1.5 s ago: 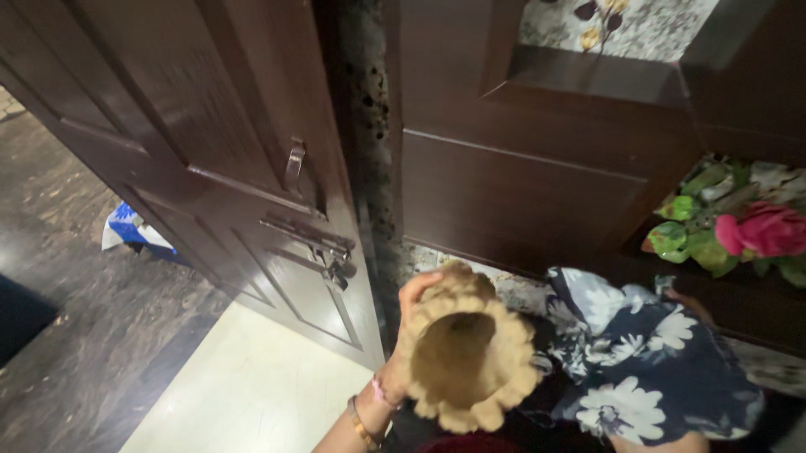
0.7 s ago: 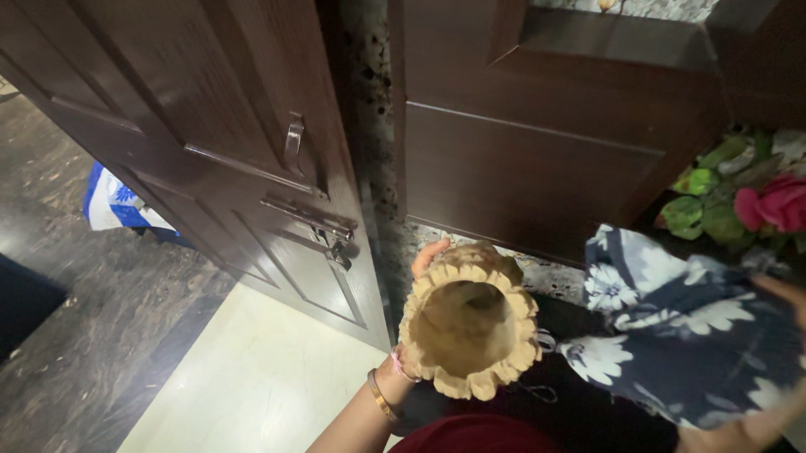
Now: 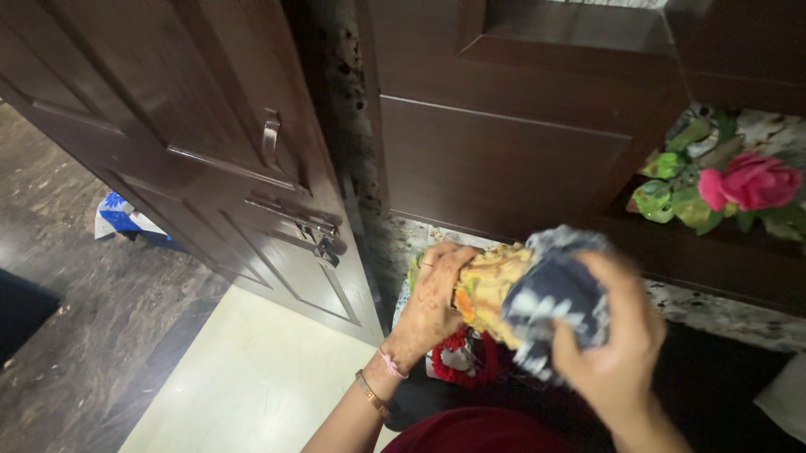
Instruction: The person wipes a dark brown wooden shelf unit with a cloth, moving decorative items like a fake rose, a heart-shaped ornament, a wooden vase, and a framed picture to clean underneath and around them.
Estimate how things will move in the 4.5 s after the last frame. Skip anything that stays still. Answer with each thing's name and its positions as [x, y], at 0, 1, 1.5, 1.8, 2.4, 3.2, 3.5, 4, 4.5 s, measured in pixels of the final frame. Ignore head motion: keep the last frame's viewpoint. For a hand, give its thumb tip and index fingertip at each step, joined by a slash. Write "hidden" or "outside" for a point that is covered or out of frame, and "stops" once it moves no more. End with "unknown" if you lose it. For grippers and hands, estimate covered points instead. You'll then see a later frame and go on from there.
tan tree-trunk vase with flower relief: [485, 289] [509, 298] [427, 263] [416, 244] [433, 270] [556, 327] [562, 336] [559, 335] [545, 333]
navy floral cloth: [557, 299] [651, 247] [534, 293] [512, 308] [529, 346] [583, 361] [579, 377] [553, 386] [586, 385]
left hand: [480, 301]/[474, 250] [494, 325]/[477, 254] [445, 306]/[452, 246] [443, 294]/[447, 243] [473, 319]/[458, 275] [558, 359]/[551, 311] [553, 329]/[564, 321] [550, 353]/[551, 318] [523, 370]/[519, 321]
right hand: [562, 304]/[584, 255] [660, 261]/[659, 217] [560, 317]/[529, 268] [526, 306]/[528, 268] [527, 379]/[527, 345] [585, 360]/[593, 336] [579, 375]/[591, 354] [558, 382]/[567, 360] [594, 386]/[604, 365]

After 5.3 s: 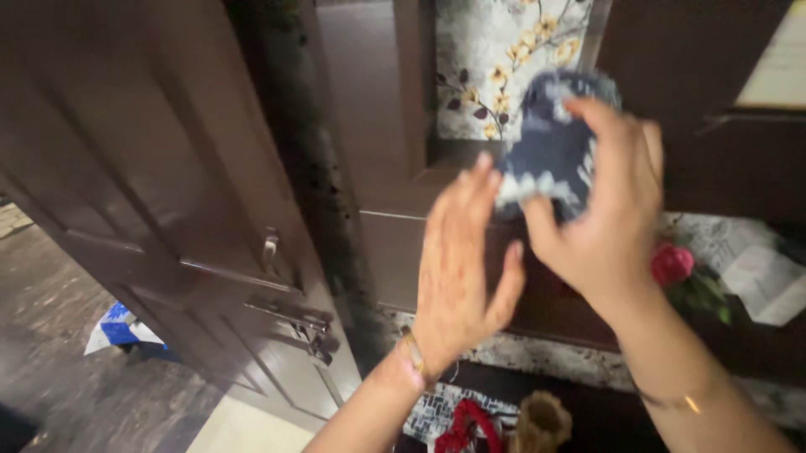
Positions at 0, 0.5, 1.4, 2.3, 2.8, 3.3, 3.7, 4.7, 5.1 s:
navy floral cloth: [554, 145] [470, 127] [436, 138] [485, 156] [493, 149] [506, 145] [483, 159] [550, 124] [607, 67]
left hand: [512, 246]/[489, 175] [475, 198]/[471, 140] [441, 197]/[473, 154] [394, 138]/[388, 83] [401, 170]/[393, 109] [438, 190]/[388, 118] [449, 192]/[391, 115] [447, 194]/[397, 118] [441, 193]/[399, 120]
right hand: [540, 180]/[575, 108] [488, 153]/[497, 128] [467, 187]/[459, 117] [448, 160]/[433, 147] [462, 154]/[432, 151] [435, 155]/[436, 141] [458, 140]/[449, 123] [522, 159]/[520, 144] [534, 132]/[536, 124]

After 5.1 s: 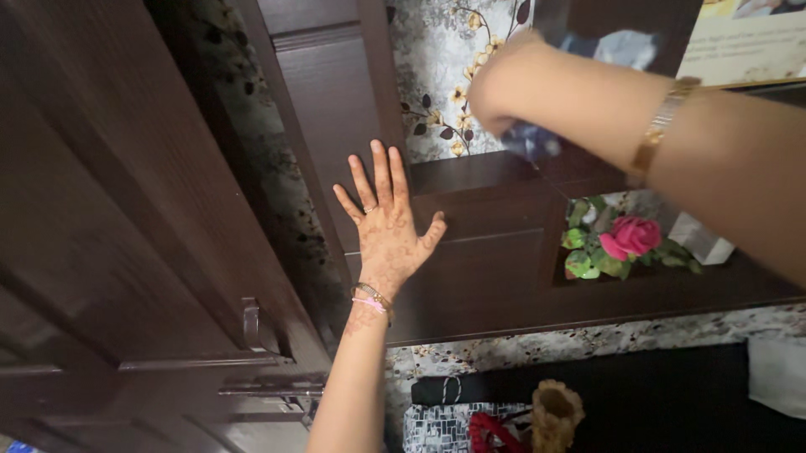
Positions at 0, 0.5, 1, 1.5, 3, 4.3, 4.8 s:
navy floral cloth: [579, 69] [631, 122] [582, 110] [530, 91] outside outside outside
left hand: [443, 215]/[389, 150] [445, 214]/[392, 150] [446, 215]/[392, 152] [453, 205]/[397, 137] [458, 197]/[430, 143] [437, 161]/[412, 109] [435, 161]/[414, 109]
right hand: [521, 139]/[518, 131] [527, 159]/[522, 147] [503, 153]/[502, 142] [459, 149]/[445, 128] outside outside outside

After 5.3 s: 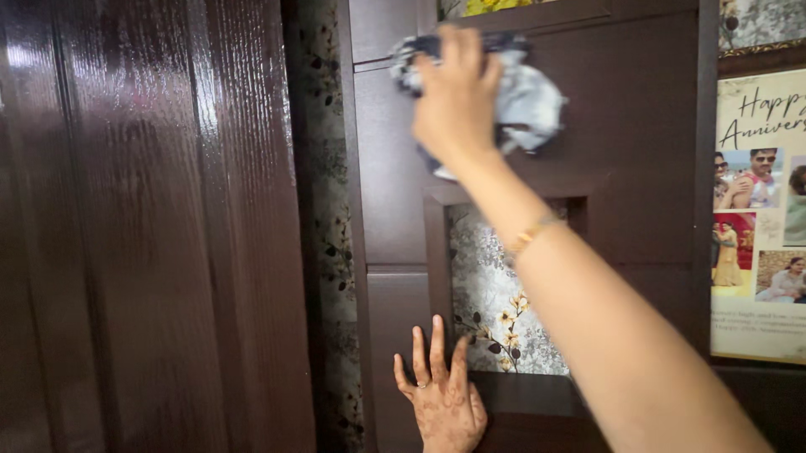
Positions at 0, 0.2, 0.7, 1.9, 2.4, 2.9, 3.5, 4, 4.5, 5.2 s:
navy floral cloth: [497, 98] [423, 113] [718, 90] [724, 324] outside outside outside outside outside outside
left hand: [469, 386]/[462, 338] [471, 387]/[467, 341] [466, 388]/[458, 348] [469, 397]/[473, 365] [467, 389]/[470, 368] [457, 448]/[422, 415] outside outside outside outside
right hand: [435, 101]/[424, 64] [379, 131]/[362, 91] [630, 83]/[626, 45] [663, 336]/[638, 282] outside/[699, 437] outside outside outside outside outside

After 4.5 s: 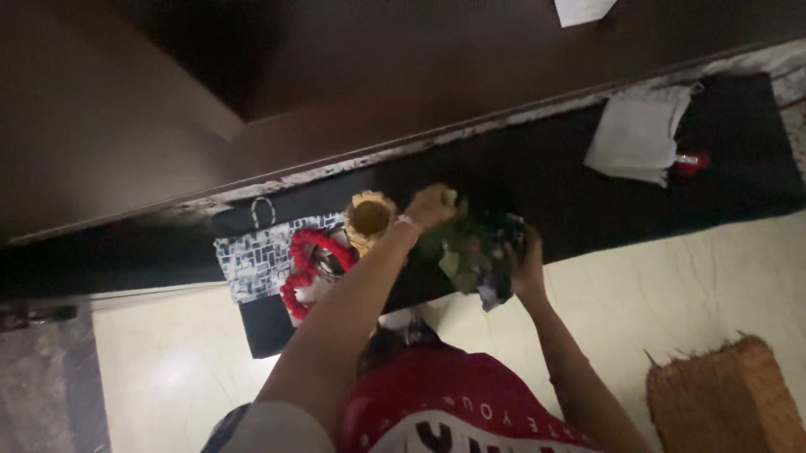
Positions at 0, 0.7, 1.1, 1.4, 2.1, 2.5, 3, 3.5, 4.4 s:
tan tree-trunk vase with flower relief: [368, 223] [368, 223] [368, 223] [368, 223] [368, 223] [368, 223] [375, 231] [357, 239] [253, 346]
navy floral cloth: [500, 258] [499, 296] [488, 265] stops
fake pink rose with leaves: [456, 242] [383, 266] [295, 116] [223, 24] outside [326, 70] stops
left hand: [454, 210]/[449, 196] [393, 219]/[418, 217] [307, 155]/[372, 126] [328, 144]/[250, 82] [340, 138]/[279, 75] [318, 183]/[267, 123] [358, 255]/[318, 213] [343, 284]/[303, 239] [214, 426]/[154, 371]
right hand: [504, 246]/[526, 224] [452, 276]/[446, 230] [418, 132]/[426, 77] [335, 58]/[340, 23] [338, 25]/outside [392, 79]/outside [368, 263]/[374, 209] [338, 285]/[343, 230] [333, 275]/[343, 248]

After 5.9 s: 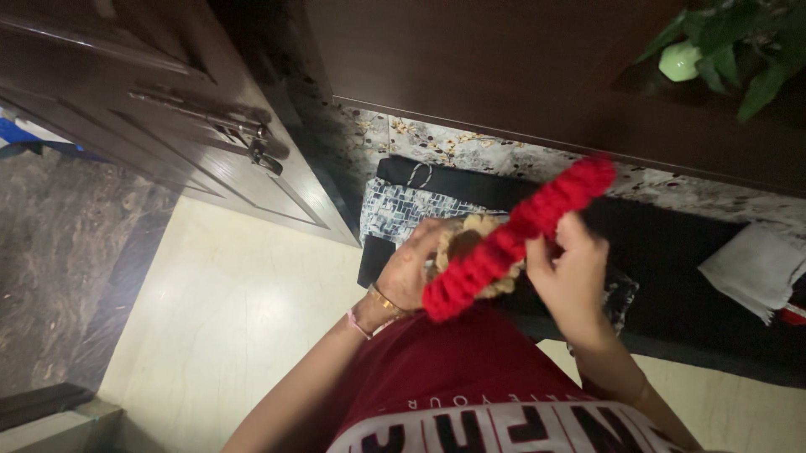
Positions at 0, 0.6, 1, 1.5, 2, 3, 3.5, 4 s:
tan tree-trunk vase with flower relief: [474, 249] [477, 253] [492, 289] [491, 269] [480, 182] hidden hidden hidden
red heart-shaped ornament: [519, 238] [554, 276] [535, 232] [514, 211] outside hidden hidden hidden
left hand: [461, 285]/[464, 228] [451, 294]/[471, 221] [445, 325]/[473, 241] [455, 317]/[473, 220] [467, 233]/[460, 100] unknown
right hand: [532, 230]/[541, 228] [594, 217]/[635, 101] [577, 168]/[557, 182] [578, 173]/[568, 161] outside unknown

